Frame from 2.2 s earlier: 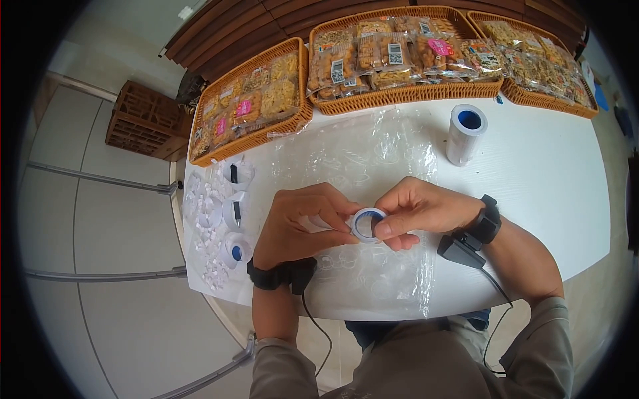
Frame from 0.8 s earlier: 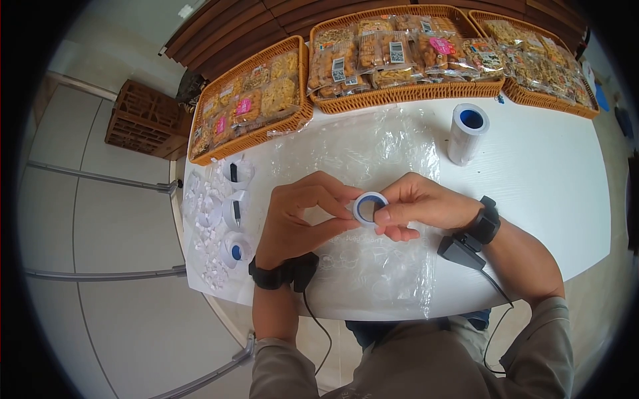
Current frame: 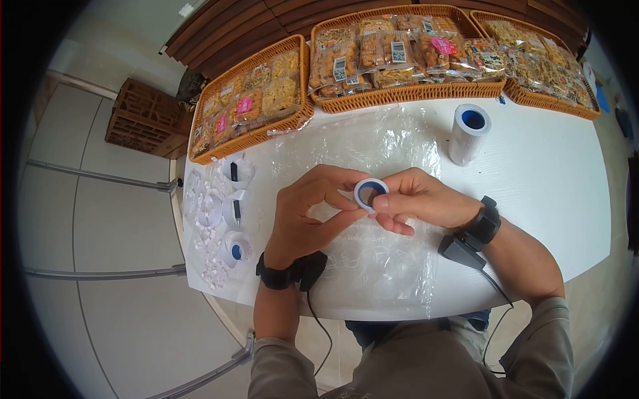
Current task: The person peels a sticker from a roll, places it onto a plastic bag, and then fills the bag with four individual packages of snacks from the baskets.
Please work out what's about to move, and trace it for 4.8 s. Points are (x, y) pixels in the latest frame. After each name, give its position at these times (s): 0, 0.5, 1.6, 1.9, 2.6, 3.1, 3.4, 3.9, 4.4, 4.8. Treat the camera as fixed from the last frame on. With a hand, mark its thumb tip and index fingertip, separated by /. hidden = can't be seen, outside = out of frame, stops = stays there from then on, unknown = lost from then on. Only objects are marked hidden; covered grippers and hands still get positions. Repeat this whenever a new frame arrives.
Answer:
small white label roll with blue core: (371, 195) (379, 226) (366, 200) (372, 201) (376, 211) (377, 211) (379, 220) (376, 215) (370, 199) (376, 210)
left hand: (363, 213)/(347, 209) (364, 242)/(351, 234) (356, 220)/(343, 218) (359, 220)/(348, 216) (358, 226)/(354, 217) (356, 225)/(353, 217) (364, 234)/(365, 212) (366, 235)/(371, 194) (365, 215)/(363, 182) (368, 228)/(368, 191)
right hand: (375, 203)/(380, 224) (384, 233)/(388, 248) (377, 204)/(379, 229) (379, 207)/(379, 229) (381, 215)/(383, 236) (383, 215)/(386, 236) (385, 226)/(390, 242) (383, 218)/(388, 234) (374, 207)/(368, 224) (374, 227)/(370, 231)

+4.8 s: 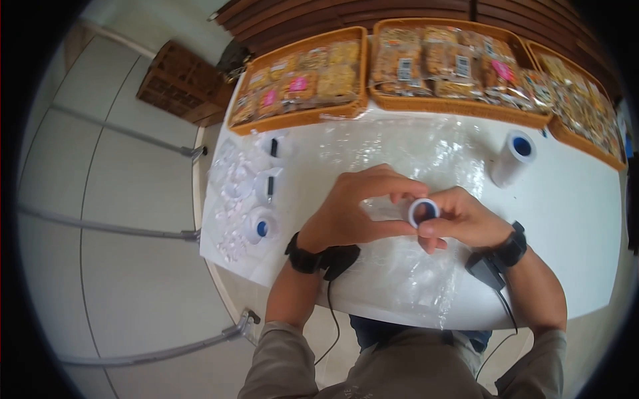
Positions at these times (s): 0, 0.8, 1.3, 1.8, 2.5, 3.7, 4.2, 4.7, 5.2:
small white label roll with blue core: (423, 212) (425, 209) (425, 206) (426, 206) (425, 207) (428, 197) (436, 186) stops
white label paper strip: (251, 223) (251, 223) (250, 228) (249, 232) (205, 194) (316, 170) (406, 206) (377, 233) (400, 202)
left hand: (412, 229)/(420, 192) (408, 228)/(422, 190) (299, 199)/(297, 175) (258, 210)/(255, 203) (217, 179)/(218, 177) (328, 172)/(331, 152) (380, 184)/(402, 167) (379, 177)/(418, 160) (398, 212)/(411, 193)
right hand: (420, 229)/(413, 232) (421, 225)/(417, 229) (420, 222)/(416, 227) (420, 222)/(418, 229) (419, 223)/(422, 230) (424, 213)/(421, 223) (437, 198)/(424, 211) (438, 196)/(425, 208) (442, 193)/(432, 209)

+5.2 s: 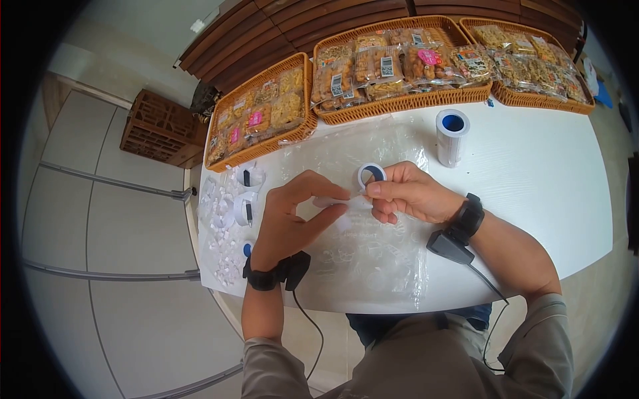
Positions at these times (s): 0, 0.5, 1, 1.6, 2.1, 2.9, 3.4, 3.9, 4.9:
small white label roll with blue core: (371, 178) (371, 178) (371, 178) (370, 182) (367, 189) (363, 201) (351, 187) (351, 182) (347, 200)
white label paper strip: (335, 201) (330, 203) (335, 209) (322, 219) (328, 209) (334, 214) (326, 207) (325, 204) (325, 215)
left hand: (339, 210)/(344, 192) (337, 204)/(343, 196) (343, 212)/(344, 201) (347, 213)/(350, 206) (349, 208)/(345, 203) (355, 218)/(360, 188) (347, 204)/(343, 175) (350, 198)/(340, 172) (346, 220)/(341, 195)
right hand: (373, 185)/(371, 201) (373, 188)/(374, 203) (373, 188)/(367, 202) (371, 190)/(365, 205) (369, 200)/(365, 213) (366, 212)/(365, 224) (365, 192)/(358, 206) (367, 189)/(356, 181) (363, 212)/(352, 207)

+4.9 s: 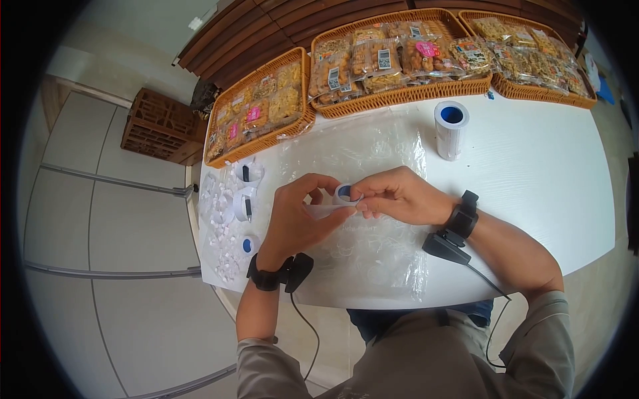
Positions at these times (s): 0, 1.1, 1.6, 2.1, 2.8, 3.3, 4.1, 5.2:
small white label roll with blue core: (345, 194) (343, 184) (355, 190) (362, 202) (346, 195) (350, 200) (352, 198) (361, 238)
white label paper strip: (323, 209) (323, 204) hidden hidden (324, 221) (325, 224) (327, 228) (333, 247)
left hand: (344, 213)/(339, 189) (344, 195)/(338, 171) (355, 204)/(353, 177) (357, 215)/(359, 183) (353, 209)/(333, 180) (356, 213)/(336, 186) (350, 224)/(332, 200) (356, 253)/(358, 224)
right hand: (361, 205)/(350, 201) (363, 184)/(352, 182) (366, 185)/(357, 181) (367, 192)/(363, 187) (370, 182)/(356, 182) (368, 186)/(357, 184) (366, 189)/(357, 183) (366, 225)/(362, 221)

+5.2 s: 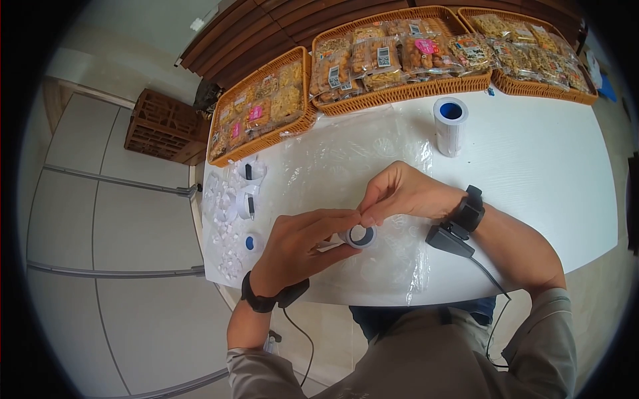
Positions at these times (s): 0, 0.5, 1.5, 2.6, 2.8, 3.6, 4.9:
small white label roll with blue core: (359, 234) (351, 206) (361, 234) (372, 245) (362, 216) (354, 228) (360, 237)
white label paper strip: (332, 242) (323, 231) (316, 238) (340, 249) (334, 230) (328, 232) hidden
left hand: (354, 249)/(356, 219) (352, 225)/(340, 195) (342, 246)/(347, 207) (361, 259)/(367, 230) (356, 233)/(354, 202) (339, 244)/(344, 217) (362, 257)/(362, 220)
right hand: (365, 221)/(361, 217) (361, 202)/(348, 194) (362, 226)/(345, 225) (361, 234)/(359, 241) (359, 202)/(349, 212) (361, 225)/(361, 241) (360, 237)/(370, 253)

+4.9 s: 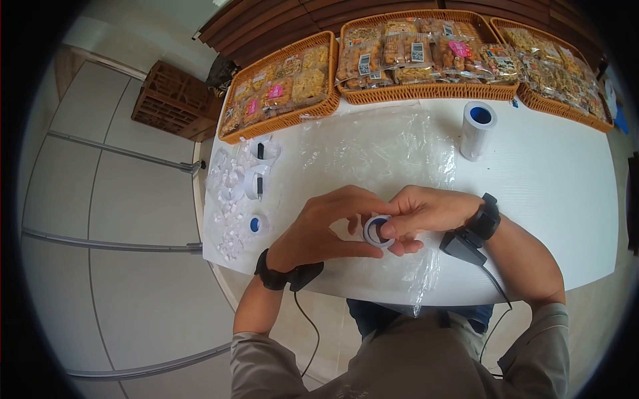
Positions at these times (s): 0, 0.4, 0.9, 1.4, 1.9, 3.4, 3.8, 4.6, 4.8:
small white label roll with blue core: (379, 230) (373, 210) (373, 230) (368, 211) (375, 229) (375, 190) (377, 179) (378, 189) (377, 191)
left hand: (379, 251)/(385, 214) (376, 233)/(375, 197) (372, 251)/(381, 215) (371, 230)/(361, 202) (369, 247)/(371, 218) (365, 211)/(358, 185) (364, 204)/(359, 195) (357, 206)/(356, 201) (356, 205)/(354, 198)
right hand: (382, 231)/(387, 248) (381, 217)/(381, 231) (381, 232)/(381, 242) (376, 222)/(371, 225) (382, 241)/(367, 225) (375, 203)/(354, 184) (377, 193)/(357, 170) (376, 206)/(357, 182) (377, 207)/(356, 184)

